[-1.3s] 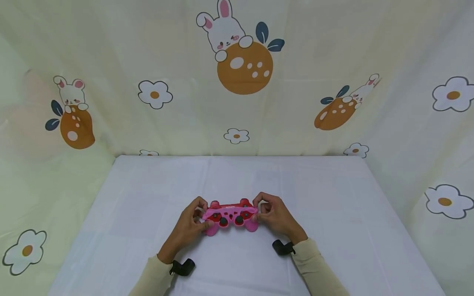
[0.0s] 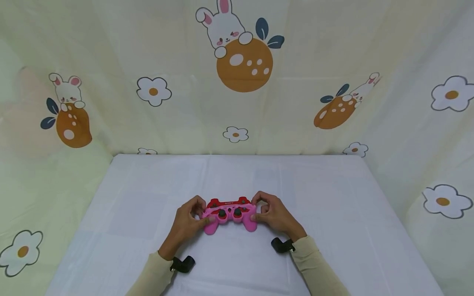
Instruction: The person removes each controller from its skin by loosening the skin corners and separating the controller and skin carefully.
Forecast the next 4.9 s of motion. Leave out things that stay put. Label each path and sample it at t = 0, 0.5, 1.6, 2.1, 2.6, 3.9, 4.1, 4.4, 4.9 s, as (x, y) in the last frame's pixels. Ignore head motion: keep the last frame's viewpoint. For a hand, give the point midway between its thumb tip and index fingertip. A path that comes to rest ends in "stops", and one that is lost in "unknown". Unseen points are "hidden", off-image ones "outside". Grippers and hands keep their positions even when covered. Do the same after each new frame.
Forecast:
red game controller: (230, 207) (230, 207) (231, 212) (231, 212) (230, 215) (234, 214) stops
pink silicone controller skin: (230, 213) (230, 214) (231, 219) (232, 220) (232, 221) (233, 224) stops
left hand: (219, 211) (219, 214) (233, 211) (237, 211) (242, 211) (243, 217) (243, 219) stops
right hand: (259, 210) (259, 212) (245, 212) (244, 214) (243, 211) (245, 220) (244, 222) (244, 220) (246, 224)

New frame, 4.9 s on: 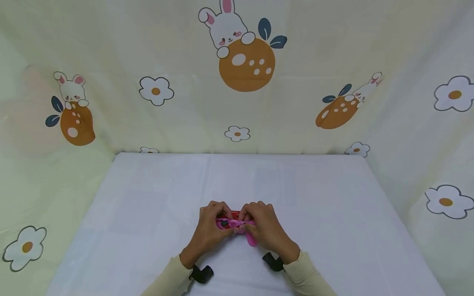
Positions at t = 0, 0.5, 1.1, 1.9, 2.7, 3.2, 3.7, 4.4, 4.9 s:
red game controller: (236, 215) (236, 214) (228, 214) (222, 214) (225, 216) (231, 216) stops
pink silicone controller skin: (235, 224) (234, 225) (226, 223) (218, 223) (219, 226) (232, 226) stops
left hand: (242, 221) (242, 221) (233, 217) (230, 217) (228, 219) (224, 217) (224, 218) (223, 220) (224, 224)
right hand: (247, 223) (246, 225) (235, 219) (232, 213) (232, 225) (254, 217) (259, 224) (260, 225) (261, 229)

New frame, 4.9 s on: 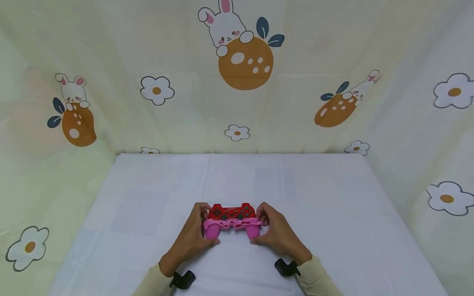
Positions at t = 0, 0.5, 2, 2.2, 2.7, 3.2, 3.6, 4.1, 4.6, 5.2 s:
red game controller: (232, 213) (231, 207) (231, 207) (231, 205) (232, 206) (232, 207) (231, 205) (233, 199) stops
pink silicone controller skin: (232, 224) (231, 214) (231, 215) (231, 213) (232, 215) (232, 216) (231, 218) (234, 217) (234, 222) (236, 229)
left hand: (224, 222) (220, 213) (220, 214) (220, 213) (219, 215) (218, 217) (218, 214) (221, 214) (223, 218) (224, 228)

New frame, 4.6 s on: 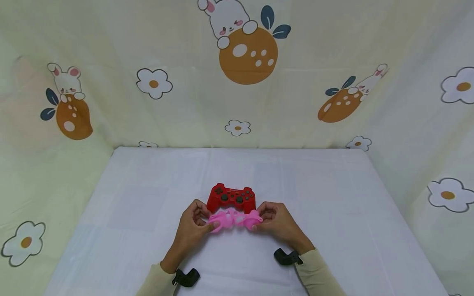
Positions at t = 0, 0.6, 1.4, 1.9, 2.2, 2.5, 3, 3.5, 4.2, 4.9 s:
pink silicone controller skin: (234, 219) (236, 226) (235, 230) (235, 232) (237, 233) (241, 235) (248, 237) (246, 238) (242, 237) (236, 236)
left hand: (223, 215) (223, 226) (216, 231) (216, 232) (235, 222) (251, 220) (260, 221) (258, 218) (246, 216) (224, 229)
right hand: (260, 219) (266, 228) (269, 229) (265, 227) (267, 225) (269, 229) (268, 234) (271, 243) (275, 249) (264, 242)

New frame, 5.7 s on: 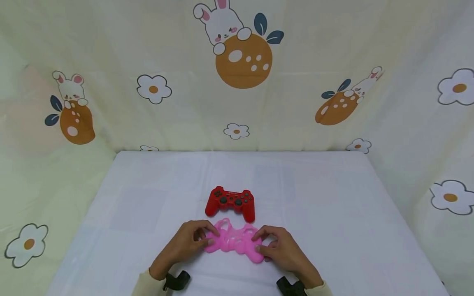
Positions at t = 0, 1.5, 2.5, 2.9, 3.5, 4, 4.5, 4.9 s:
pink silicone controller skin: (234, 240) (274, 211) (306, 188) (311, 189) (307, 195) stops
left hand: (224, 236) (261, 208) (295, 187) (301, 187) (298, 193) (301, 193) (291, 189) (276, 188)
right hand: (261, 240) (303, 216) (333, 190) (337, 189) (333, 197) (328, 195) (309, 187) (295, 187)

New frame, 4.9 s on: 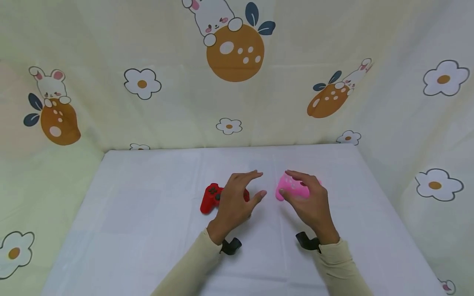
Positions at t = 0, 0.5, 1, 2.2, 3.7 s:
red game controller: (218, 196) (218, 196) (218, 196) (222, 195) (234, 182)
left hand: (271, 182) (253, 184) (231, 187) (222, 192) (231, 182)
right hand: (289, 181) (276, 182) (263, 185) (245, 195) (254, 182)

